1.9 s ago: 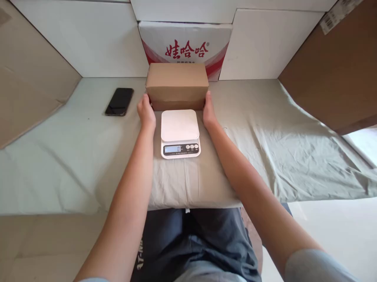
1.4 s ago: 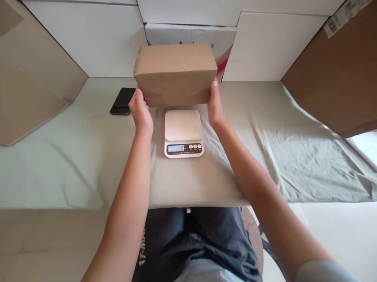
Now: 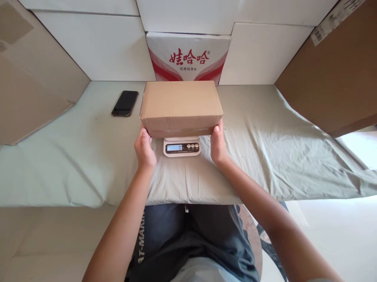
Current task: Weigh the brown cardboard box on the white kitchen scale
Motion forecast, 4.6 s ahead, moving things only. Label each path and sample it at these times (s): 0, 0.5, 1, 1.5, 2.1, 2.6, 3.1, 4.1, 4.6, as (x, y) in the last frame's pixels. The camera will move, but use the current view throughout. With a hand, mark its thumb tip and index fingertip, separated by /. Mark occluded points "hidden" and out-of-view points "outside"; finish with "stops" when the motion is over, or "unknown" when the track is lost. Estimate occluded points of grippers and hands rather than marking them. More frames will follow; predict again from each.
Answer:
left hand: (144, 129)/(151, 120) (143, 129)/(153, 120) (129, 130)/(137, 116) (127, 129)/(138, 116) (125, 129)/(137, 116) (129, 128)/(139, 116) (126, 129)/(138, 115) (135, 128)/(148, 114) (136, 127)/(149, 114)
right hand: (216, 126)/(211, 107) (216, 126)/(211, 108) (226, 122)/(226, 106) (229, 117)/(225, 108) (227, 116)/(221, 108) (225, 118)/(218, 109) (224, 117)/(216, 110) (228, 117)/(214, 102) (226, 117)/(209, 103)

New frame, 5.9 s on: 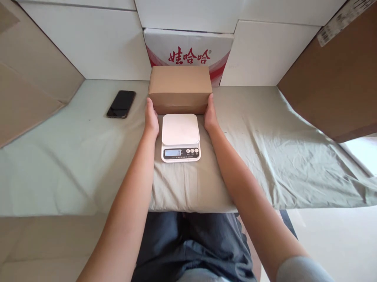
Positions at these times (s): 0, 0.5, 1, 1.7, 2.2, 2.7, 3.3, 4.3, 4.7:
brown cardboard box: (180, 90) (180, 92) (181, 91) (182, 91) (187, 84) (184, 107) (182, 112) stops
left hand: (141, 93)/(156, 95) (145, 95)/(157, 95) (140, 96)/(150, 93) (145, 92)/(159, 95) (145, 109)/(156, 100) (145, 138)/(153, 126) (142, 138)/(151, 127) (123, 129)/(134, 115) (115, 129)/(142, 119)
right hand: (211, 91)/(201, 87) (209, 93)/(204, 86) (218, 93)/(212, 88) (213, 92)/(200, 90) (222, 105)/(217, 86) (216, 135)/(216, 112) (212, 136)/(211, 111) (231, 125)/(231, 107) (227, 122)/(224, 110)

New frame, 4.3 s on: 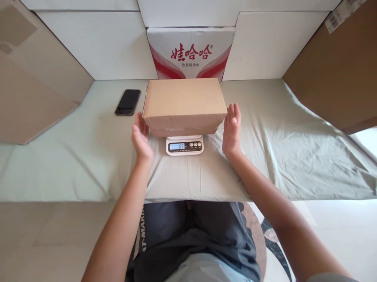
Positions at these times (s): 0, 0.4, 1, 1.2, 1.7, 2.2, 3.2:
left hand: (131, 125)/(140, 112) (124, 125)/(148, 116) (136, 119)/(151, 121) (134, 120)/(151, 119) (133, 120)/(150, 117) (135, 119)/(150, 117) (144, 130)/(157, 117)
right hand: (233, 118)/(233, 100) (229, 115)/(226, 104) (222, 115)/(218, 108) (224, 115)/(219, 108) (228, 114)/(218, 108) (228, 114)/(218, 107) (225, 121)/(210, 107)

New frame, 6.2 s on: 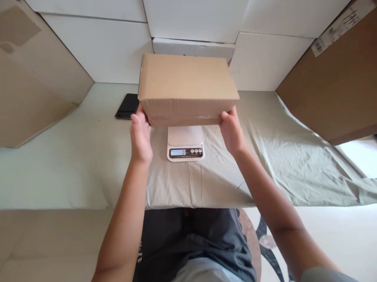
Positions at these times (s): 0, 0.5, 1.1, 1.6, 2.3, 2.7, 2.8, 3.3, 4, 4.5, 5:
brown cardboard box: (187, 91) (186, 113) stops
left hand: (130, 110)/(157, 98) (138, 138)/(159, 122) (144, 136)/(158, 121) (136, 136)/(144, 117) (132, 131)/(141, 117) (134, 130)/(144, 116) (135, 130)/(145, 116) (133, 130)/(146, 115) (134, 130)/(149, 116) (133, 129)/(150, 115) (134, 134)/(154, 116)
right hand: (220, 108)/(216, 91) (215, 137)/(215, 113) (214, 134)/(212, 115) (224, 131)/(223, 112) (232, 124)/(226, 117) (228, 125)/(222, 119) (228, 125)/(222, 119) (228, 124)/(220, 120) (228, 124)/(220, 120) (229, 124)/(220, 119) (231, 126)/(223, 115)

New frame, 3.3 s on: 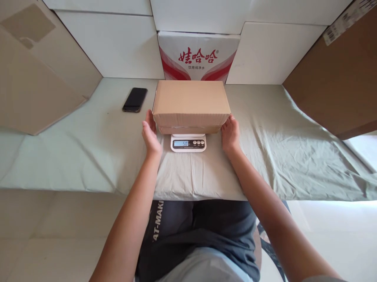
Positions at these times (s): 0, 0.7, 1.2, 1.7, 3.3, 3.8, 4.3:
brown cardboard box: (191, 107) (191, 107) (191, 107) (191, 107) (189, 88) stops
left hand: (139, 120)/(151, 108) (140, 120)/(154, 108) (140, 119)/(155, 107) (141, 123)/(159, 108) (150, 84)/(169, 85) unknown
right hand: (231, 116)/(224, 113) (231, 116)/(223, 112) (232, 115)/(223, 112) (234, 117)/(226, 108) (216, 89)/(211, 85) (214, 88)/(210, 86) unknown

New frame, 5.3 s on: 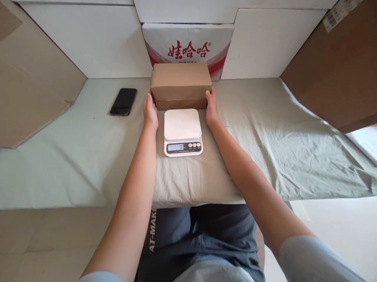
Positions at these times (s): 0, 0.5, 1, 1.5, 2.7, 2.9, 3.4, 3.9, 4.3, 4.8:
brown cardboard box: (181, 86) (181, 86) (181, 85) (182, 78) (181, 106) stops
left hand: (145, 88)/(156, 88) (146, 91)/(156, 89) (143, 92)/(156, 91) (130, 84)/(152, 84) (137, 127)/(153, 118) (138, 127)/(152, 117) (137, 126)/(152, 116) (136, 127)/(152, 117) (136, 126)/(152, 116) (116, 126)/(134, 110)
right hand: (209, 88)/(205, 85) (206, 88)/(203, 86) (202, 88)/(201, 84) (210, 88)/(212, 70) (213, 128)/(213, 103) (213, 128)/(213, 103) (211, 129)/(214, 104) (212, 129)/(213, 104) (213, 129)/(214, 103) (230, 118)/(228, 100)

